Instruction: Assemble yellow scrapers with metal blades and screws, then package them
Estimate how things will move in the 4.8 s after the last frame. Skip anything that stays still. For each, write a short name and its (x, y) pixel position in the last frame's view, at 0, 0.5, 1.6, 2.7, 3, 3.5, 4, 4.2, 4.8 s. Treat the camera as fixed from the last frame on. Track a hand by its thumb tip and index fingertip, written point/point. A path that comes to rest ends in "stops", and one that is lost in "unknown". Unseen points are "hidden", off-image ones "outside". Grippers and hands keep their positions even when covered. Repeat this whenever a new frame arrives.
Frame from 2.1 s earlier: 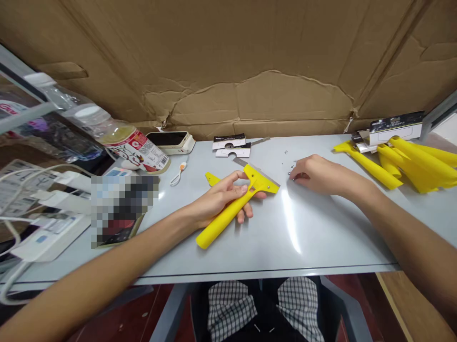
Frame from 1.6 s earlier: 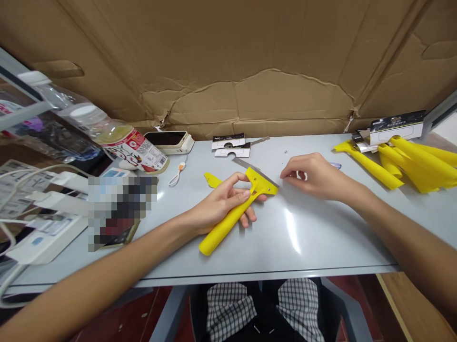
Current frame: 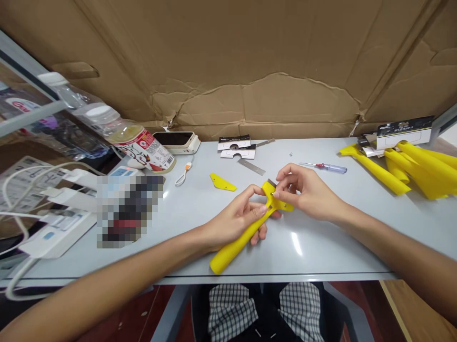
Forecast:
yellow scraper with metal blade: (248, 233) (249, 234) (238, 208) (241, 212) stops
small purple-handled screwdriver: (327, 167) (327, 167) (322, 166) (290, 176) stops
small metal screw: hidden hidden (253, 174) (260, 180) stops
left hand: (272, 205)/(266, 202) (274, 207)/(267, 204) (254, 183)/(251, 179) (259, 190)/(255, 187) stops
right hand: (274, 196)/(279, 183) (276, 197)/(276, 187) (312, 152)/(316, 155) (291, 178)/(284, 177) (291, 180)/(282, 179) (292, 178)/(282, 178) stops

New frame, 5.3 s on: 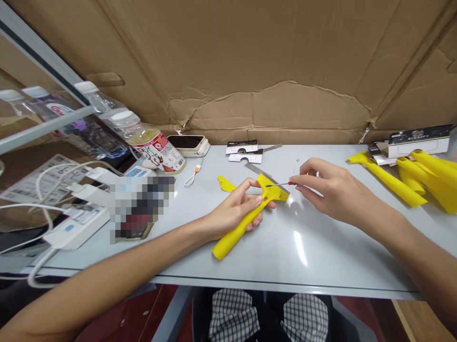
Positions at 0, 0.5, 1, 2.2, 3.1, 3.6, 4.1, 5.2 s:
right hand: (302, 183)/(290, 183) (297, 192)/(295, 200) (303, 186)/(298, 193) (303, 185)/(299, 182) (302, 181)/(312, 190) (304, 177)/(308, 185) (300, 183)/(303, 182) (302, 191)/(299, 184)

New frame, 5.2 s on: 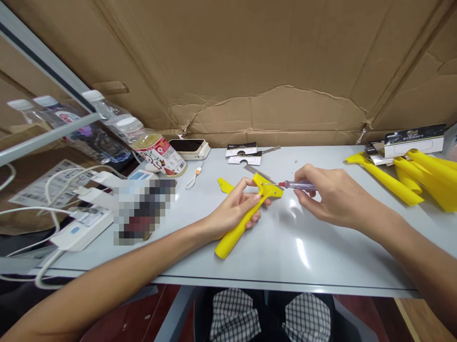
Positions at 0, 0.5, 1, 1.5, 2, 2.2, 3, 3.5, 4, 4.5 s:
small purple-handled screwdriver: (293, 185) (293, 187) (292, 184) (292, 187) (289, 192) (303, 178) (322, 175) (303, 188) (321, 168) (321, 168)
left hand: (265, 193)/(258, 191) (265, 194)/(259, 191) (265, 193)/(258, 190) (265, 193)/(257, 191) (266, 194)/(263, 189) stops
right hand: (299, 191)/(296, 184) (293, 185)/(307, 193) (296, 186)/(297, 187) (293, 187)/(294, 189) (293, 196)/(285, 194) (305, 183)/(300, 181) (324, 175)/(324, 171) (291, 192)/(283, 186) (307, 194)/(298, 195) (318, 180)/(311, 182)

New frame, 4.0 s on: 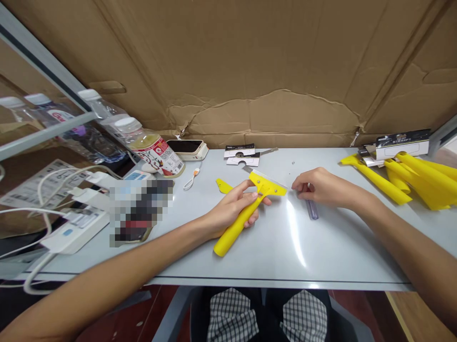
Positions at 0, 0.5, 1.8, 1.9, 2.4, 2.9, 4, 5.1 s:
yellow scraper with metal blade: (244, 215) (245, 215) (243, 212) (242, 212) (243, 213) (242, 212) (254, 219) (268, 201)
left hand: (262, 193)/(265, 186) (262, 192)/(264, 186) (259, 191)/(265, 191) (259, 192)/(265, 190) (259, 193)/(261, 189) (258, 191)/(261, 187) (269, 203)/(264, 194) (283, 210)/(279, 201)
right hand: (304, 195)/(295, 195) (314, 181)/(308, 183) (289, 188)/(282, 191) (289, 187)/(282, 190) (287, 189)/(284, 189) (286, 189)/(282, 186) (274, 195)/(280, 199) (270, 194)/(273, 200)

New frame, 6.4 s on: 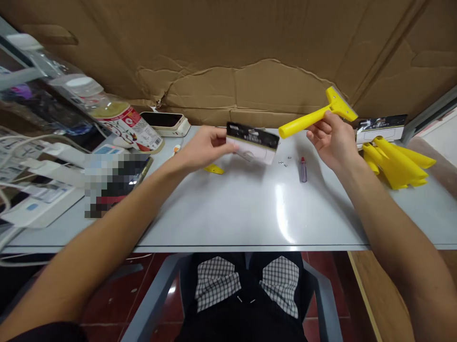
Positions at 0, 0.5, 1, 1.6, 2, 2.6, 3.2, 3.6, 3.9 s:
yellow scraper with metal blade: (316, 116) (284, 138) (260, 171) (251, 176) (242, 180) (253, 178) (261, 186) (261, 193) (260, 192)
black and white packaging card: (252, 143) (258, 154) (266, 165) (259, 159) (251, 152) (244, 144) (248, 157) (253, 164) (256, 163)
left hand: (243, 149)/(237, 149) (249, 155)/(249, 159) (255, 161)/(251, 160) (253, 163)/(239, 153) (249, 156)/(246, 149) (243, 148)/(238, 142) (247, 160)/(244, 149) (248, 164)/(251, 160) (252, 167)/(249, 174)
right hand: (323, 107)/(321, 115) (285, 134)/(287, 141) (266, 158)/(269, 164) (275, 145)/(282, 139) (274, 144)/(269, 152) (249, 183)/(262, 152) (263, 191)/(254, 164) (258, 190)/(257, 176) (263, 180)/(259, 180)

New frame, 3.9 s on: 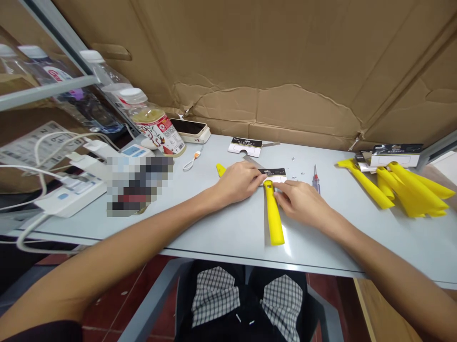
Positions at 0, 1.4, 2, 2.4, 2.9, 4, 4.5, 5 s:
yellow scraper with metal blade: (272, 205) (269, 199) (269, 199) (269, 199) (278, 201) (354, 196) (388, 171) (381, 172)
black and white packaging card: (271, 176) (271, 174) (271, 174) (271, 174) (262, 183) (342, 182) (382, 156) (378, 157)
left hand: (267, 180)/(263, 186) (246, 210)/(245, 190) stops
right hand: (277, 193)/(271, 192) (282, 213)/(288, 191) (283, 213)/(287, 192) (283, 197)/(282, 195) (273, 192)/(264, 185) (356, 198)/(344, 185) (380, 163)/(378, 160) (369, 170)/(372, 164)

